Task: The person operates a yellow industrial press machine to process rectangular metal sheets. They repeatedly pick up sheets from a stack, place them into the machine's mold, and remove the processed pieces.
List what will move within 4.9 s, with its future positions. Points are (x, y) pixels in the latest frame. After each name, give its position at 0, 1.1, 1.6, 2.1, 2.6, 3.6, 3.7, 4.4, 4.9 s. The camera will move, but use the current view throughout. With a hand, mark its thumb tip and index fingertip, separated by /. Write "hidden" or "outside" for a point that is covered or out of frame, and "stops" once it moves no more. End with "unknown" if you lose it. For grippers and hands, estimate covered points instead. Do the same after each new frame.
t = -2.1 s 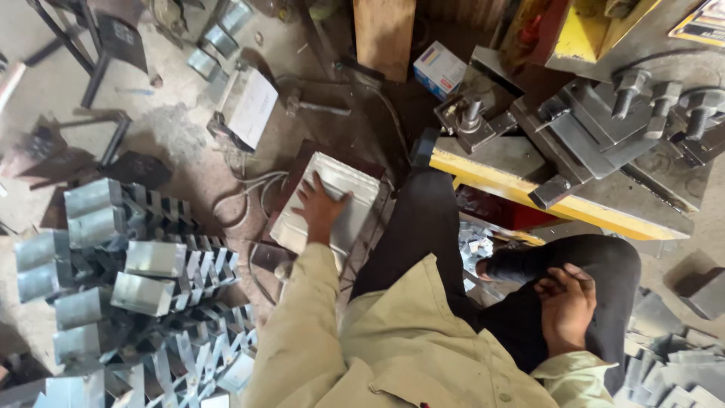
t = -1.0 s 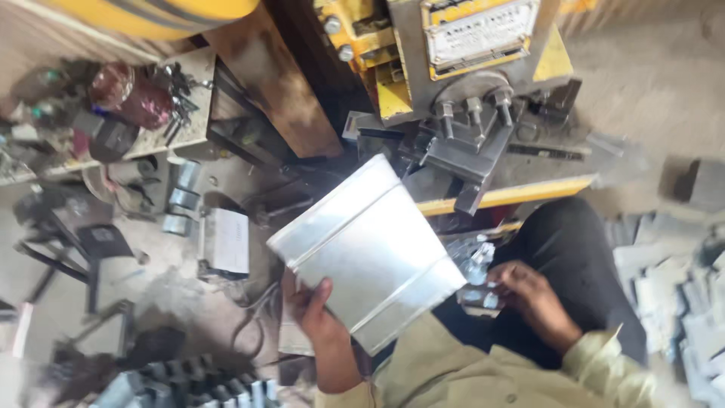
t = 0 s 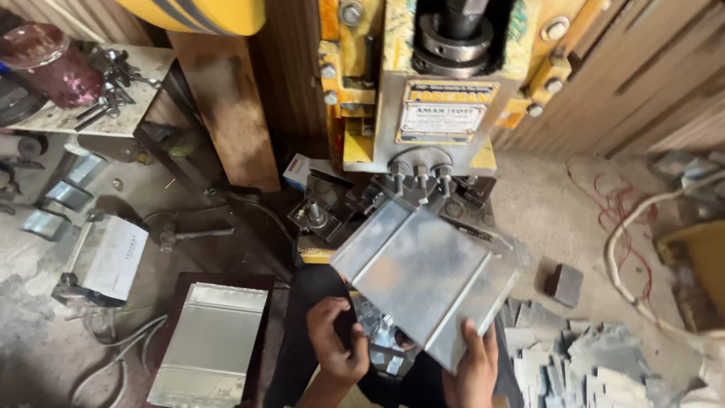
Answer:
ribbed metal sheet: (425, 281) (437, 261) (435, 259) (438, 265) (401, 286) (412, 262) (412, 262) (424, 309) (440, 250)
left hand: (353, 324)/(336, 305) (393, 280)/(410, 259) (395, 285)/(409, 258) (391, 301)/(399, 273) (356, 327)/(356, 315) (386, 303)/(376, 275) (386, 304)/(377, 277) (347, 278)/(367, 270) (370, 263)/(384, 265)
right hand: (470, 326)/(477, 305) (479, 291)/(485, 275) (480, 289)/(484, 271) (484, 296)/(488, 276) (502, 261)/(464, 256) (453, 258)/(451, 244) (453, 256)/(450, 244) (457, 269)/(440, 266) (486, 280)/(485, 263)

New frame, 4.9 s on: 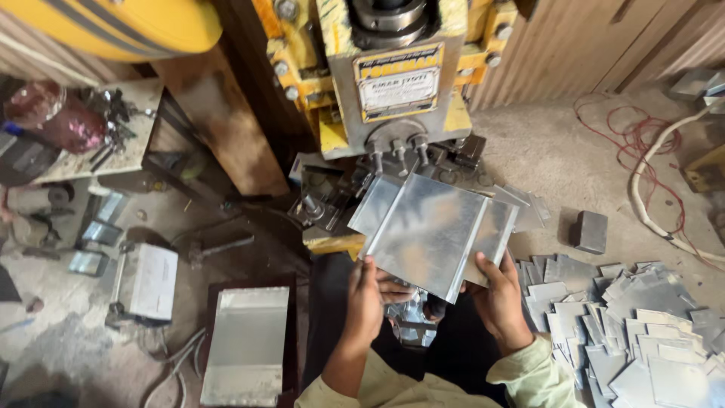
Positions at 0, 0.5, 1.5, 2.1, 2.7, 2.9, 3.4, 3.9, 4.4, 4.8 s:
ribbed metal sheet: (433, 235) (427, 235) (423, 266) (389, 246) (395, 238) (392, 237) (497, 268) hidden hidden hidden
ribbed metal sheet: (247, 345) (247, 345) (247, 345) (247, 345) (247, 345) (247, 345) (247, 345) (250, 351) (246, 358) (232, 329)
left hand: (367, 260)/(382, 260) (362, 251)/(378, 258) (319, 273)/(354, 269) (354, 287)/(348, 267) (356, 271)/(357, 254) (356, 270)/(352, 250) (336, 315)/(352, 306) (257, 317)/(228, 317) (289, 351)/(272, 319) (208, 346)/(196, 340)
right hand: (481, 256)/(479, 239) (473, 249)/(472, 234) (480, 260)/(469, 244) (430, 260)/(424, 242) (429, 250)/(428, 231) (428, 246)/(426, 228) (543, 296)/(540, 275) unknown

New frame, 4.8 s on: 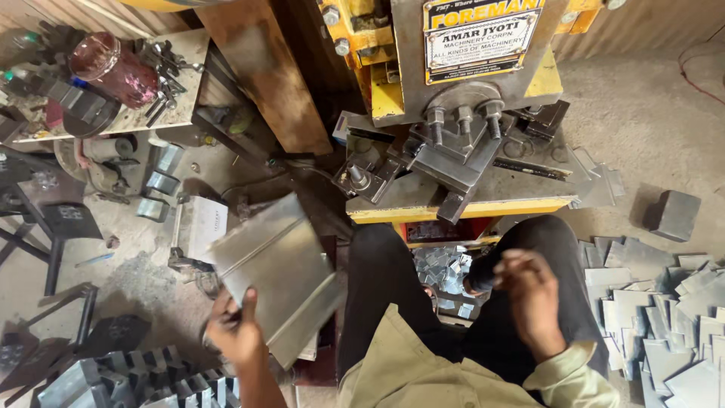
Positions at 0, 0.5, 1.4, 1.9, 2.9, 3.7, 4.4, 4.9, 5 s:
ribbed metal sheet: (279, 279) (480, 266) (495, 208) (491, 208) (466, 223) (471, 222) (486, 237) (502, 249) (504, 234)
left hand: (257, 292)/(245, 285) (413, 266)/(400, 245) (408, 207)/(419, 204) (408, 207)/(418, 203) (418, 260)/(417, 241) (408, 244)/(428, 232) (411, 251)/(418, 244) (415, 254)/(422, 243) (415, 243)/(424, 233)
right hand: (517, 265)/(510, 257) (573, 323)/(519, 287) (566, 216)/(544, 209) (567, 212)/(544, 204) (510, 227)/(506, 206) (513, 215)/(511, 198) (584, 265)/(532, 242) (560, 268)/(558, 245) (559, 255)/(559, 233)

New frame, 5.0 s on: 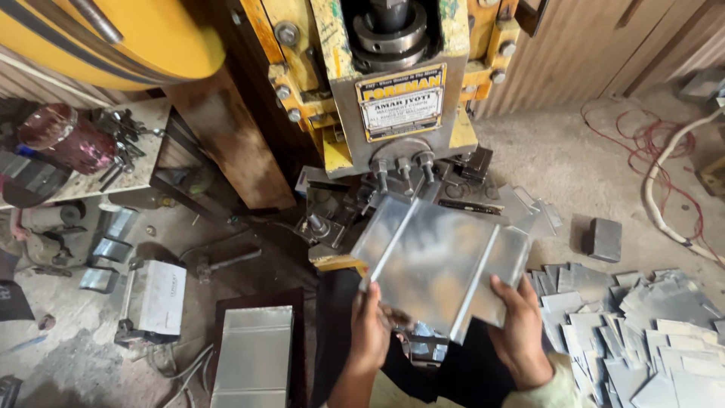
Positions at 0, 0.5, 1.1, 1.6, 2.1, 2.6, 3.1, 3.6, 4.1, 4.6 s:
ribbed metal sheet: (442, 267) (442, 239) (438, 237) (420, 282) (404, 259) (413, 250) (419, 255) (476, 238) (530, 221) (530, 221)
ribbed metal sheet: (255, 359) (255, 359) (255, 359) (255, 359) (255, 359) (255, 359) (255, 359) (239, 373) (258, 368) (233, 358)
left hand: (371, 286)/(381, 275) (373, 256)/(388, 255) (372, 256)/(385, 255) (348, 298)/(357, 281) (376, 304)/(370, 281) (381, 288)/(373, 263) (385, 312)/(385, 283) (283, 326)/(269, 320) (271, 347)/(231, 348) (227, 360)/(219, 350)
right hand: (497, 282)/(496, 262) (493, 246)/(489, 231) (489, 241)/(484, 233) (500, 247)/(468, 253) (446, 273)/(441, 255) (451, 256)/(449, 239) (469, 270)/(465, 253) (575, 287)/(566, 282) (589, 272)/(585, 258) (540, 272)/(541, 268)

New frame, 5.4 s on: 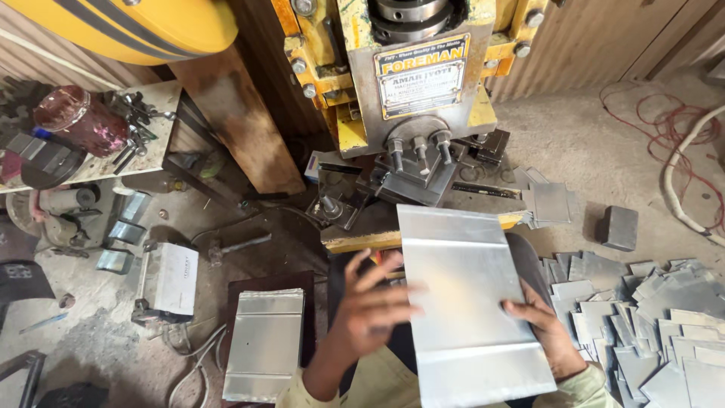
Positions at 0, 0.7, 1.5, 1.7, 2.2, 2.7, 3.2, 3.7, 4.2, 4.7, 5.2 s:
ribbed metal sheet: (470, 304) (438, 229) (443, 272) (447, 264) (466, 228) (466, 223) (466, 220) (431, 252) (436, 222) (437, 224) (448, 275)
left hand: (398, 308)/(415, 309) (446, 322)/(450, 286) (340, 259)/(349, 243) (379, 260)/(386, 253) (411, 249)/(411, 248) (412, 242)/(412, 241) (353, 242)/(377, 232) (385, 290)/(384, 271) (405, 271)/(402, 253) (403, 270)/(405, 251) (376, 259)/(383, 242)
right hand: (507, 304)/(496, 276) (467, 231)/(472, 212) (479, 257)/(472, 236) (520, 220)/(483, 224) (509, 245)/(498, 240) (512, 233)/(501, 228) (513, 239)/(505, 230) (540, 234)/(491, 234) (470, 228)/(466, 214) (469, 231)/(466, 219) (508, 227)/(474, 228)

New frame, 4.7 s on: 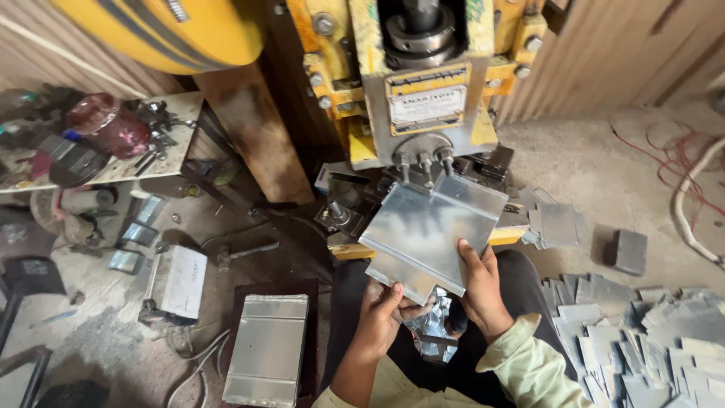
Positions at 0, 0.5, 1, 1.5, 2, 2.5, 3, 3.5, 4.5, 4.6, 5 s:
ribbed metal sheet: (433, 236) (444, 286) (445, 246) (451, 229) (448, 232) (468, 248) (638, 172) (547, 229) hidden hidden hidden
ribbed metal sheet: (267, 349) (267, 349) (267, 349) (267, 349) (267, 349) (267, 349) (271, 302) (269, 347) (373, 328) (419, 341) (448, 286)
left hand: (399, 281)/(401, 262) (373, 270)/(381, 253) (393, 263)/(392, 250) (398, 244)/(401, 230) (397, 244)/(401, 231) (386, 280)/(395, 257) (317, 265)/(306, 257) (280, 316)/(239, 320) (348, 382)/(344, 380) (397, 394)/(398, 390) (330, 308)/(333, 298)
right hand: (464, 243)/(461, 231) (501, 239)/(470, 240) (524, 284)/(497, 260) (504, 241)/(494, 235) (502, 241)/(492, 236) (533, 277)/(534, 264) (649, 245)/(642, 247) (614, 257)/(600, 256) (489, 298)/(452, 315) (514, 297)/(473, 310) (484, 308)/(476, 295)

